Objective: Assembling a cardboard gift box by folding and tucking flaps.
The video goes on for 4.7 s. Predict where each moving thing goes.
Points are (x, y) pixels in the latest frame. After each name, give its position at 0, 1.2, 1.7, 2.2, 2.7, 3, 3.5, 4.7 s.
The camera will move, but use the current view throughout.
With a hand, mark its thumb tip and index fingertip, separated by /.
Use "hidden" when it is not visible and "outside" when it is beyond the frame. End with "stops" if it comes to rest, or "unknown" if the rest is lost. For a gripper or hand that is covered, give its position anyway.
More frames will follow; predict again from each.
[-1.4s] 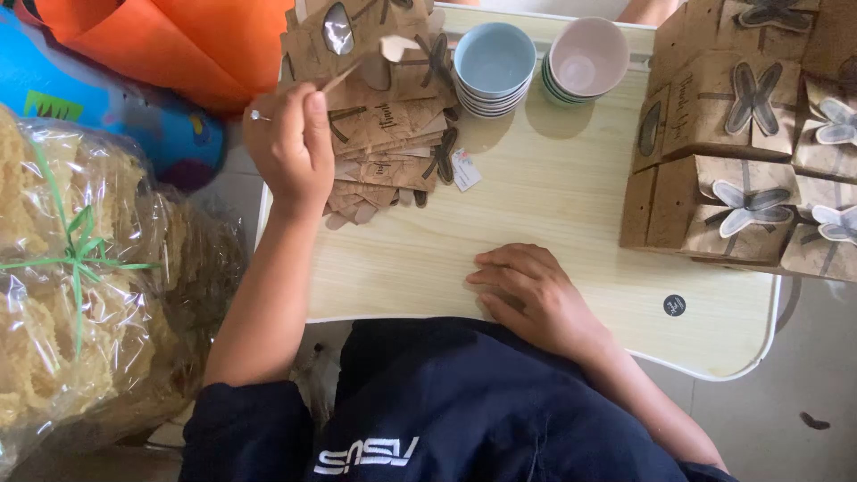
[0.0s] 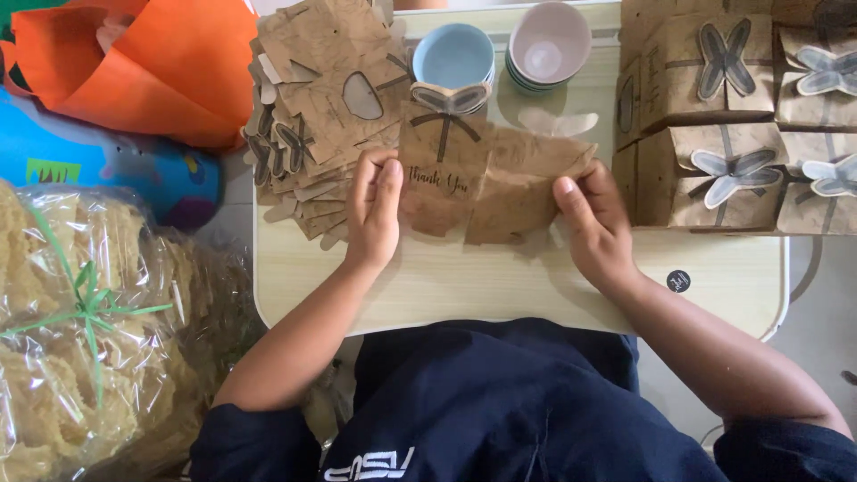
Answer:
brown cardboard Thank You gift box: (485, 174) (490, 210) (497, 222) (504, 222) (499, 216) (479, 212) (481, 218) (476, 258)
left hand: (393, 166)/(406, 165) (435, 223)/(456, 186) (426, 214)/(459, 191) (431, 213)/(450, 152) (437, 259)/(454, 158) (476, 278)/(460, 157) (482, 277)/(445, 158) (462, 284)/(442, 187)
right hand: (569, 181)/(557, 184) (573, 170)/(550, 163) (572, 171)/(553, 157) (562, 188)/(539, 156) (566, 189)/(541, 151) (533, 202)/(517, 184) (531, 249)/(542, 165) (553, 192)/(524, 161)

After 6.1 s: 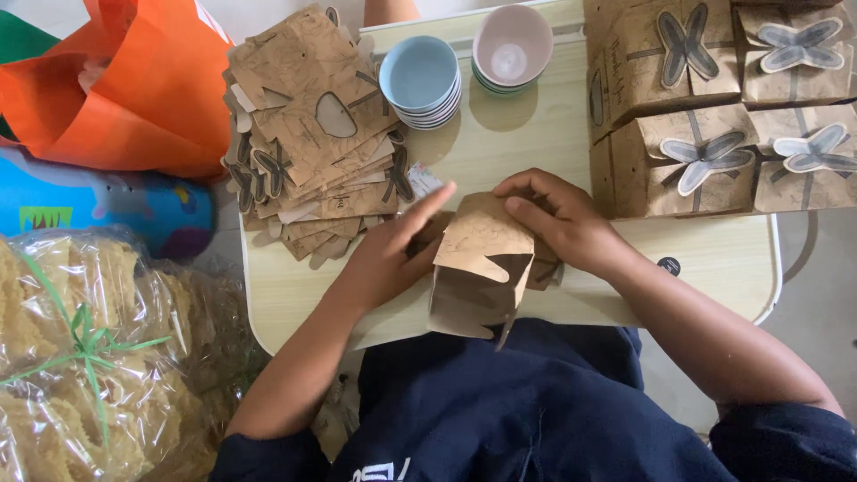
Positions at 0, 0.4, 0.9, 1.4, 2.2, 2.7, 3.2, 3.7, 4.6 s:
brown cardboard Thank You gift box: (485, 261) (480, 268) (484, 261) (489, 255) (479, 228) (475, 224) (477, 226) (480, 230) (472, 229)
left hand: (437, 248)/(447, 181) (437, 252)/(464, 219) (437, 269)/(465, 213) (447, 313)/(458, 189) (459, 281)/(441, 171) (459, 279)/(433, 166) (461, 280)/(433, 166) (463, 280)/(433, 163) (448, 288)/(444, 176)
right hand: (509, 202)/(498, 192) (505, 213)/(493, 200) (502, 206)/(497, 193) (509, 191)/(499, 183) (527, 219)/(514, 187) (529, 210)/(515, 166) (514, 240)/(505, 168) (503, 247)/(500, 210) (506, 260)/(503, 257)

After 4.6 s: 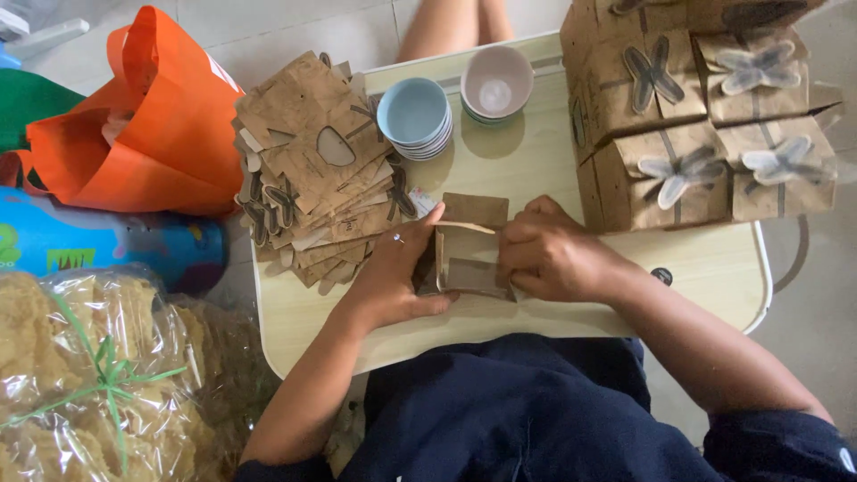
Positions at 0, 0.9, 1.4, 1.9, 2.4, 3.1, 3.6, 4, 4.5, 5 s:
brown cardboard Thank You gift box: (471, 250) (483, 253) (491, 259) (496, 263) (480, 245) stops
left hand: (452, 307)/(443, 203) (464, 318)/(455, 207) (459, 317)/(454, 195) (467, 318)/(470, 214) (465, 294)/(446, 197) (457, 305)/(446, 199) (462, 290)/(451, 208) (446, 278)/(439, 250) (445, 265)/(447, 251) (447, 261)/(450, 249)
right hand: (506, 278)/(502, 276) (506, 232)/(489, 213) (501, 238)/(485, 219) (503, 243)/(495, 235) (483, 287)/(492, 271) (482, 281)/(492, 275) (482, 282)/(480, 259) (483, 283)/(469, 267) (479, 283)/(475, 267) (479, 283)/(489, 272)

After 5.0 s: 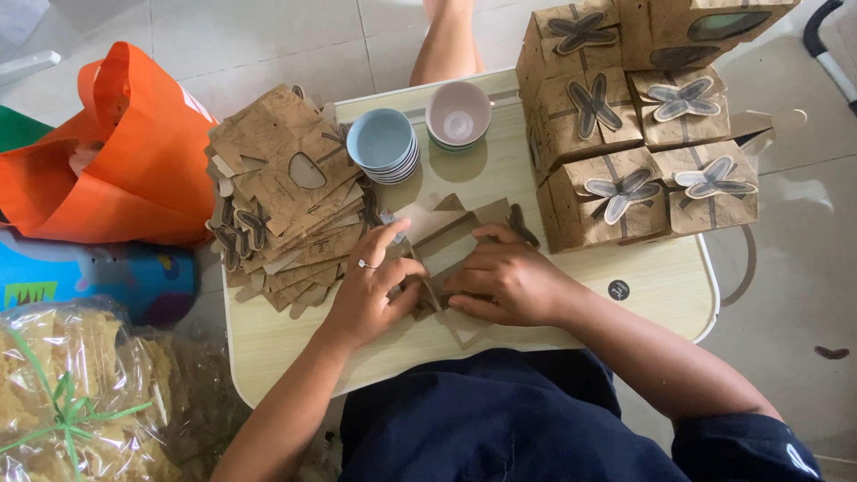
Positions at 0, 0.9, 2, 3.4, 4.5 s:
brown cardboard Thank You gift box: (450, 260) (447, 260) (441, 256) (443, 261) (432, 262)
left hand: (417, 281)/(420, 270) (384, 257)/(401, 237) (385, 253)/(379, 228) (391, 257)/(395, 239) (380, 255)/(384, 241)
right hand: (448, 302)/(458, 291) (473, 258)/(468, 253) (475, 238)/(476, 204) (467, 289)/(461, 251) (476, 315)/(456, 252)

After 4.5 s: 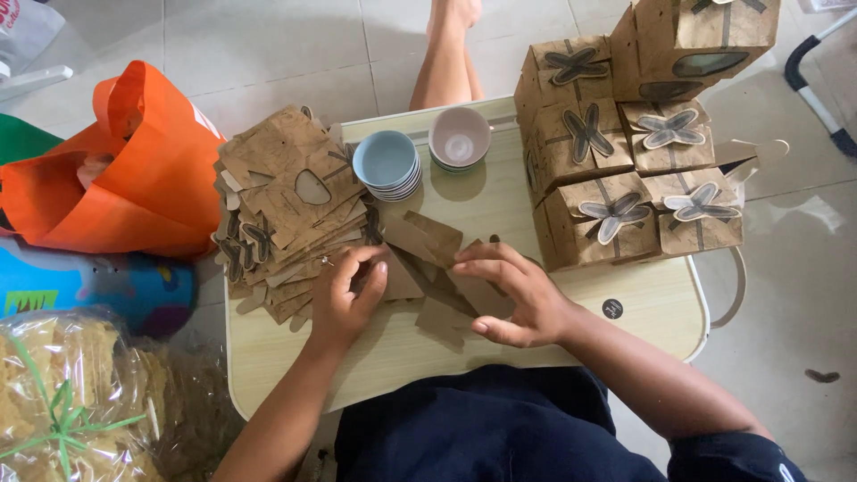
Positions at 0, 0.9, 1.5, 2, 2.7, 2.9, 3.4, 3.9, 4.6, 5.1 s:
brown cardboard Thank You gift box: (434, 276) (448, 289) (446, 286) (446, 300) (444, 308) (441, 311) (446, 300) (450, 289) (435, 262) (431, 273)
left hand: (383, 268)/(386, 255) (402, 281)/(405, 266) (404, 277)/(400, 263) (411, 279)/(411, 248) (415, 284)/(407, 245) (418, 287)/(412, 247) (415, 289)/(405, 245) (404, 284)/(400, 248) (413, 284)/(379, 217) (420, 289)/(420, 269)
right hand: (475, 327)/(457, 267) (504, 297)/(475, 248) (505, 273)/(480, 232) (453, 318)/(447, 254) (477, 307)/(439, 292) (462, 345)/(449, 317) (458, 302)/(453, 251) (467, 269)/(467, 227) (457, 319)/(447, 280) (462, 299)/(441, 273)

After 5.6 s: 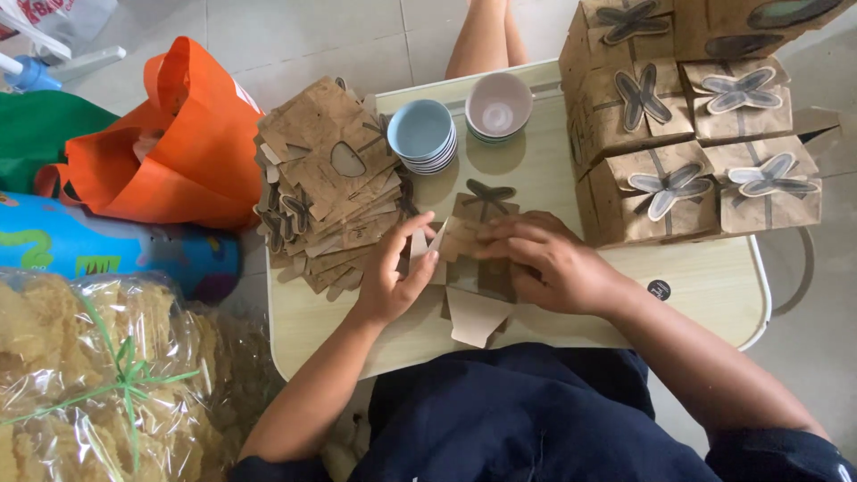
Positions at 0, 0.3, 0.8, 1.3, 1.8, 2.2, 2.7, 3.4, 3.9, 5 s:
brown cardboard Thank You gift box: (471, 264) (456, 246) (464, 250) (475, 251) (491, 271) (484, 280) (491, 282) (482, 276) stops
left hand: (434, 255)/(431, 215) (411, 243)/(413, 219) (415, 270)/(428, 212) (438, 279)/(445, 219) (472, 344)/(477, 237) (463, 332)/(471, 230) (445, 305)/(482, 236) (466, 326)/(469, 240) (466, 320)/(468, 239) (463, 319)/(471, 243)
right hand: (509, 269)/(476, 257) (500, 251)/(500, 197) (511, 254)/(513, 189) (533, 248)/(515, 185) (524, 238)/(502, 224) (516, 242)/(498, 212) (520, 236)/(509, 214) (502, 236)/(488, 221) (510, 241)/(488, 250) (512, 244)/(493, 257)

